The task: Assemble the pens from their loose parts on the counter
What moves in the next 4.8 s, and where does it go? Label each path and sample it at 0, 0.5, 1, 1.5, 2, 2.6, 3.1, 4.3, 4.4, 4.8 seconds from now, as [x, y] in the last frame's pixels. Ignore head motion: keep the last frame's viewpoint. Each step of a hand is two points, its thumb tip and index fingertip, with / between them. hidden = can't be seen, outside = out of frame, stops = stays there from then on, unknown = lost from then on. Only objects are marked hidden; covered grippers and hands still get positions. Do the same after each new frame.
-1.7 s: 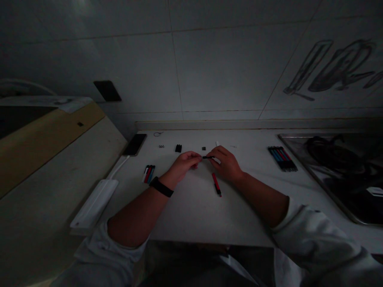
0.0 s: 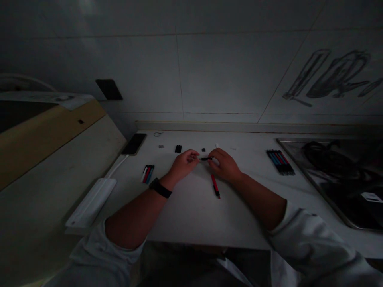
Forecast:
black pen grip section: [206, 159] [203, 163] [199, 157] [199, 158] [201, 159] [201, 160] [203, 161] [200, 154] [200, 155] [201, 158]
left hand: [200, 161]/[199, 157] [202, 166]/[202, 165] [198, 159]/[198, 159] [199, 160]/[198, 160] [199, 162]/[200, 161] [200, 163]/[200, 162] [202, 164]/[202, 163] [198, 158]/[198, 157] [198, 158]/[198, 157] [199, 161]/[200, 160]
right hand: [209, 162]/[208, 160] [206, 165]/[203, 163] [210, 152]/[206, 148] [210, 153]/[208, 153] [214, 147]/[211, 147] [211, 155]/[214, 154] [208, 159]/[209, 159] [225, 160]/[222, 161] [223, 162]/[221, 163] [222, 167]/[220, 167]

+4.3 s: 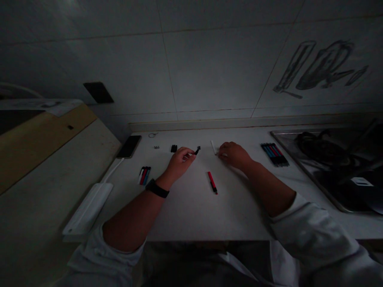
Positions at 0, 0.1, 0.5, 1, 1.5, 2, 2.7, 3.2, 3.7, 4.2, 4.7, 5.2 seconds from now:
red pen barrel: [212, 183] [212, 183] [212, 183] [212, 183] [212, 183] [212, 183] [212, 183] [212, 183] [212, 183] [219, 184] [213, 153] [217, 150]
black pen grip section: [196, 152] [196, 153] [197, 156] [197, 157] [199, 159] [200, 163] [202, 163] [197, 156] [195, 155] stops
white ink refill: [217, 152] [217, 152] [216, 157] [215, 155] [210, 157] hidden hidden [207, 154] hidden hidden hidden hidden
left hand: [194, 156]/[194, 155] [194, 157]/[194, 156] [195, 159]/[196, 158] [196, 160]/[196, 158] [198, 162]/[198, 160] [199, 165]/[200, 164] [201, 166]/[201, 164] [195, 158]/[195, 156] [194, 158]/[196, 155] [191, 155]/[191, 152] stops
right hand: [221, 156]/[219, 157] [219, 158]/[217, 159] [218, 163]/[217, 164] [213, 155]/[211, 155] [210, 158]/[208, 158] [206, 163]/[205, 164] [206, 168]/[200, 160] [212, 154]/[211, 154] [211, 153]/[211, 151] [207, 176]/[214, 177] [213, 150]/[211, 152] [213, 150]/[210, 149]

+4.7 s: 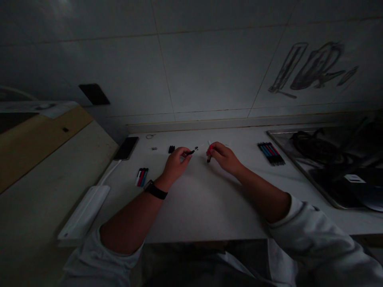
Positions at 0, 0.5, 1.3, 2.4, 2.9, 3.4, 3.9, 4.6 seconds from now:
red pen barrel: [211, 154] [214, 150] [207, 158] [202, 147] [202, 147] [204, 151] stops
black pen grip section: [190, 153] [190, 154] [196, 158] [189, 152] [188, 152] [190, 156] stops
left hand: [189, 156]/[190, 153] [189, 157]/[191, 154] [195, 160]/[196, 159] [188, 153]/[189, 153] [187, 154]/[188, 153] [191, 158]/[190, 153] [192, 158]/[189, 153] [190, 157]/[190, 156]
right hand: [211, 151]/[209, 153] [211, 151]/[208, 149] [205, 159]/[203, 157] [212, 149]/[212, 141] [212, 152]/[210, 144] [212, 151]/[209, 150] stops

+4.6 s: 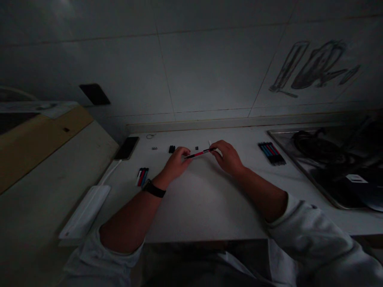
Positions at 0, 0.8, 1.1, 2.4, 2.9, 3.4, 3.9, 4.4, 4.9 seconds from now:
red pen barrel: [204, 151] [203, 152] [203, 153] [220, 143] [227, 140] [236, 136] [261, 142] [257, 148] [258, 148]
black pen grip section: [190, 157] [190, 157] [191, 158] [215, 156] [222, 152] [231, 147] hidden hidden hidden
left hand: [190, 157]/[190, 155] [192, 158]/[191, 156] [191, 156]/[192, 158] [197, 162]/[199, 160] stops
right hand: [212, 151]/[209, 150] [211, 152]/[209, 151] [211, 152]/[208, 151] [222, 138]/[224, 132] [228, 135]/[231, 128] [237, 131]/[240, 124] [260, 141]/[259, 137] [258, 146]/[257, 144] [259, 148]/[257, 145]

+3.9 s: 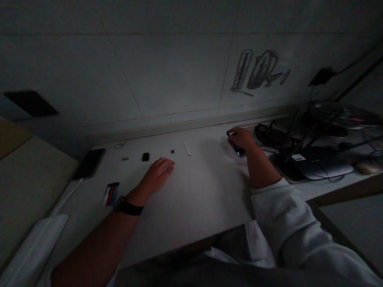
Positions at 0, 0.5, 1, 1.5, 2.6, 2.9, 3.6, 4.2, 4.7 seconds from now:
red pen barrel: [230, 137] [228, 143] [229, 143] hidden [231, 145] stops
blue pen barrel: [115, 193] [115, 193] [115, 193] [115, 193] [115, 193] [120, 191] [178, 166] [167, 156] [177, 165]
left hand: [173, 166]/[175, 165] [172, 167]/[175, 165] [173, 167]/[175, 165] [173, 168]/[176, 166] [113, 188]/[113, 178] [122, 192]/[115, 184] [176, 167]/[178, 166] [172, 157]/[169, 159] [179, 167]/[178, 166]
right hand: [230, 136]/[229, 133] [229, 141]/[229, 139] [230, 143]/[229, 140] [227, 134]/[227, 129] [184, 171]/[181, 173] [184, 171]/[181, 172] [183, 169]/[180, 167] [201, 142]/[200, 138] [206, 144]/[206, 143]

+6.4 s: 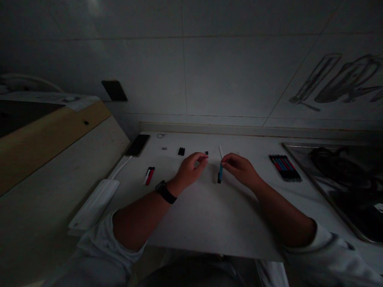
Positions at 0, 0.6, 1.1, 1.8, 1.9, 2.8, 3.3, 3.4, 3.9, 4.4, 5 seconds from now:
blue pen barrel: [220, 172] [217, 192] stops
black pen grip section: [183, 151] [183, 152] [187, 155] [188, 157] [188, 158] [217, 162] [214, 164] stops
left hand: [207, 161]/[208, 159] [185, 158]/[185, 153] [167, 150]/[170, 144] [163, 150]/[166, 150] [163, 150]/[167, 152] [207, 171]/[208, 170] [208, 167]/[205, 165] stops
right hand: [221, 164]/[222, 165] [217, 174]/[214, 175] [204, 159]/[199, 156] [190, 155]/[189, 155] [190, 156]/[189, 156] [220, 163]/[217, 161] [216, 165]/[215, 164] stops

